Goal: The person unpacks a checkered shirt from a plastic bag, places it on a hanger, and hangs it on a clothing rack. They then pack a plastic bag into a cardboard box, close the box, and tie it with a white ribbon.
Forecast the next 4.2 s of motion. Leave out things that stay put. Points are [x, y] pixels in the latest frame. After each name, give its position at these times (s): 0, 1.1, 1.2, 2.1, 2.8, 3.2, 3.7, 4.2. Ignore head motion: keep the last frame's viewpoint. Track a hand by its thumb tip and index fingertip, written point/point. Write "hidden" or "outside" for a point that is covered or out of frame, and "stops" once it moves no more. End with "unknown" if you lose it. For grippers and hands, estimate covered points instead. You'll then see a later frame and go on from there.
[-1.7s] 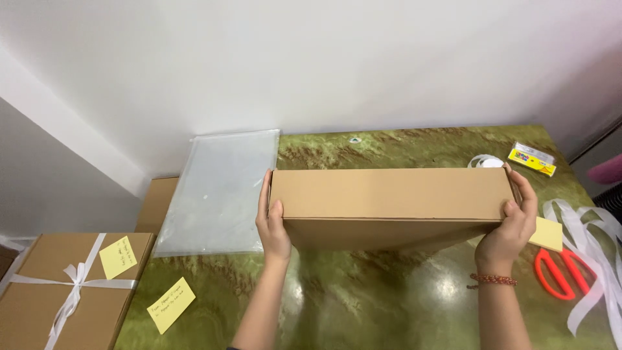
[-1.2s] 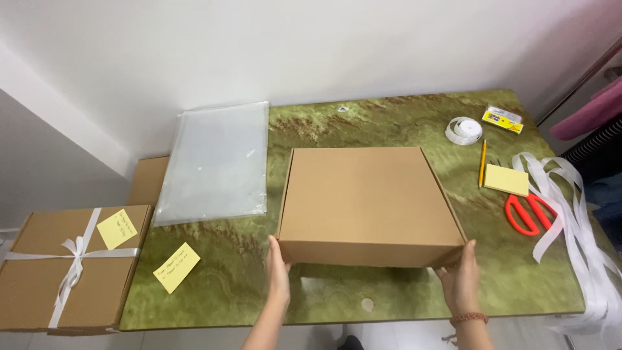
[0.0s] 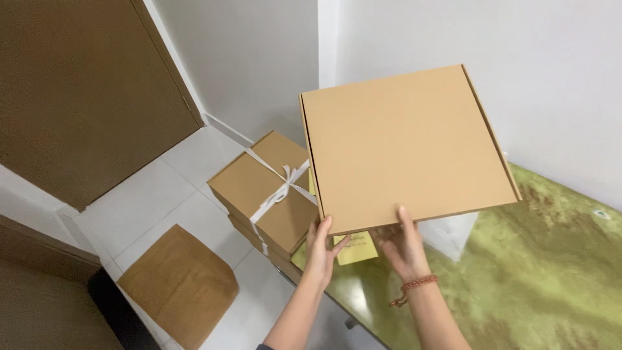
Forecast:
plain cardboard box: [403, 148] [375, 89] [361, 95] [342, 130] [347, 132] [350, 143] stops
cardboard gift box: [270, 192] [270, 192] [270, 192] [270, 192] [270, 192] [270, 192] [270, 192] [292, 175]
left hand: [329, 219]/[319, 214] [295, 134]/[293, 129] [299, 133]/[297, 125] [305, 112]/[300, 117] [315, 122]/[310, 106] [322, 131]/[315, 119] [322, 129]/[320, 125] [267, 134]/[262, 123]
right hand: [403, 203]/[393, 205] [363, 138]/[384, 118] [357, 131]/[386, 107] [358, 119]/[368, 124] [355, 128]/[383, 126] [355, 141]/[384, 137] [342, 142]/[364, 139] [329, 139]/[332, 146]

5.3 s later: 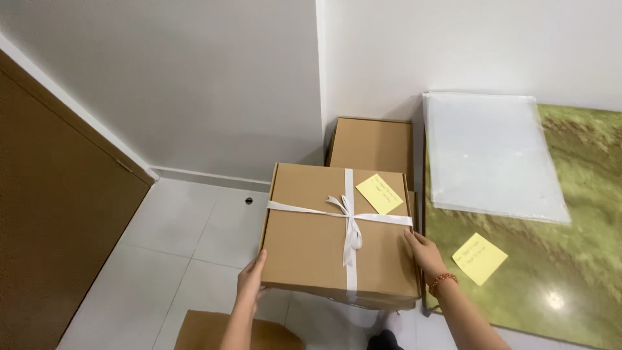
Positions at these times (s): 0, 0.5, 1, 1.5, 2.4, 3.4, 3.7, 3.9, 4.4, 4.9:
cardboard gift box: [338, 231] [435, 233] outside outside outside outside outside outside outside outside
white ribbon: [350, 217] [462, 228] outside outside outside outside outside outside outside outside
yellow sticky note: [379, 193] [498, 198] outside outside outside outside stops
left hand: [265, 251]/[265, 255] [350, 249]/[340, 248] [563, 287]/[511, 278] outside/[576, 279] outside outside outside outside outside [612, 175]/[609, 178]
right hand: [405, 230]/[409, 233] [548, 293]/[547, 273] outside outside outside outside outside outside outside outside

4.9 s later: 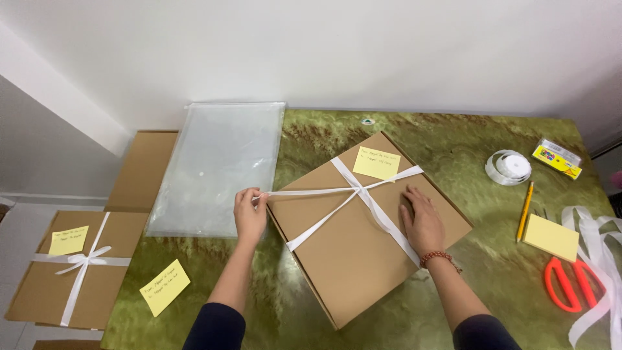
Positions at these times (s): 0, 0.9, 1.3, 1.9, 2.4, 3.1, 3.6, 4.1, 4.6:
cardboard gift box: [364, 226] [365, 219] [363, 213] [362, 206] [361, 206] [355, 209] [353, 208] [361, 205] [359, 203]
white ribbon: [358, 191] [349, 204] [332, 206] [336, 205] [362, 195] [362, 192] [367, 207] [373, 205] [373, 205]
yellow sticky note: [376, 163] [376, 163] [376, 163] [376, 163] [376, 163] [376, 163] [376, 163] [376, 163] [395, 164]
left hand: [264, 194]/[262, 198] [335, 224]/[331, 204] [276, 230]/[278, 230] [270, 260]/[240, 255] [292, 248]/[282, 250] [301, 247]/[280, 248] [299, 240]/[277, 241] [306, 236]/[287, 234] [306, 247]/[285, 234]
right hand: [400, 207]/[403, 193] [401, 213]/[405, 199] [397, 219]/[405, 200] [387, 220]/[397, 194] [402, 207]/[408, 205] [401, 215]/[404, 196] [464, 209]/[497, 205] [395, 206]/[397, 197] [405, 184]/[400, 183]

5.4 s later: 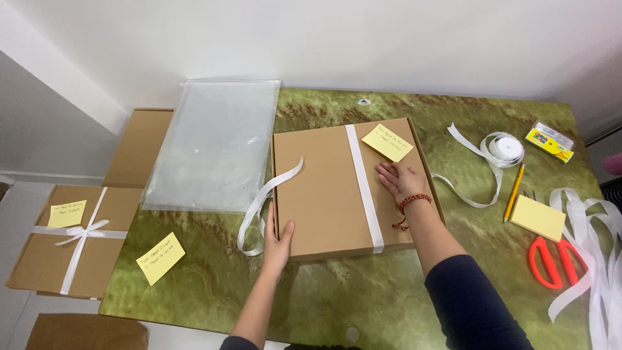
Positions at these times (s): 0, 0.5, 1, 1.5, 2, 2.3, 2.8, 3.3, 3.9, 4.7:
cardboard gift box: [352, 188] [352, 189] [351, 187] [358, 182] [365, 182] stops
yellow sticky note: [388, 143] [387, 143] [384, 148] [363, 147] [230, 216] [192, 239] [164, 259] [162, 259] stops
left hand: [293, 223]/[270, 200] [292, 220]/[270, 200] [291, 223]/[270, 201] [292, 235]/[274, 217] [210, 287]/[206, 278] [158, 294]/[158, 288] [120, 276]/[120, 266] [117, 267]/[120, 266] [121, 265]/[121, 265] [119, 267]/[121, 254]
right hand: [393, 162]/[392, 165] [396, 157]/[397, 161] [392, 161]/[391, 162] [370, 158]/[371, 157] [241, 225]/[245, 221] [197, 245]/[200, 243] [166, 260]/[177, 258] [163, 260]/[174, 258] [159, 259]/[167, 259] [146, 257]/[142, 248]

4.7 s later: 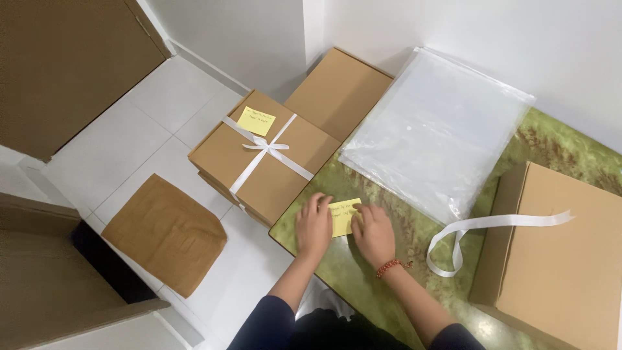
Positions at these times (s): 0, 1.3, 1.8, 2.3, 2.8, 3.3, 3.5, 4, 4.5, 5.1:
cardboard gift box: [556, 255] [556, 255] [556, 255] [556, 255] [571, 263] [574, 262] [581, 265] [592, 267] [587, 275] [585, 302]
white ribbon: [468, 226] [468, 226] [468, 226] outside outside outside outside outside hidden outside
left hand: [328, 212]/[330, 199] [382, 249]/[378, 217] [531, 293]/[548, 277] [590, 312]/[593, 291] outside outside outside [579, 343]/[620, 331] [540, 336]/[582, 320] outside
right hand: [356, 218]/[354, 207] [382, 240]/[389, 220] outside outside outside outside outside outside unknown

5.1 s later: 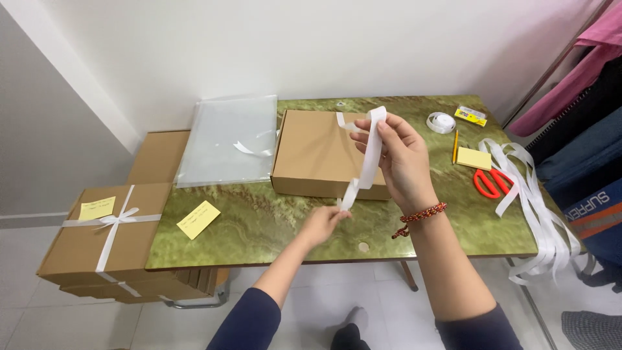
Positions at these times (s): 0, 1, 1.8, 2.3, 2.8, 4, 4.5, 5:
white ribbon: [372, 146] [326, 183] [319, 204] [325, 215] [337, 168] [345, 95] [343, 119] [362, 221]
left hand: [348, 215]/[347, 222] [315, 168]/[330, 162] [291, 201]/[302, 202] [302, 184]/[311, 181] [321, 149]/[327, 150] [342, 149]/[347, 161] [343, 149]/[353, 153] [353, 238]/[369, 239]
right hand: [381, 124]/[371, 116] [305, 218]/[311, 219] [328, 171]/[316, 175] [354, 178]/[347, 164] [354, 129]/[352, 129] [352, 26]/[347, 29] [364, 40]/[356, 46] [368, 167]/[358, 146]

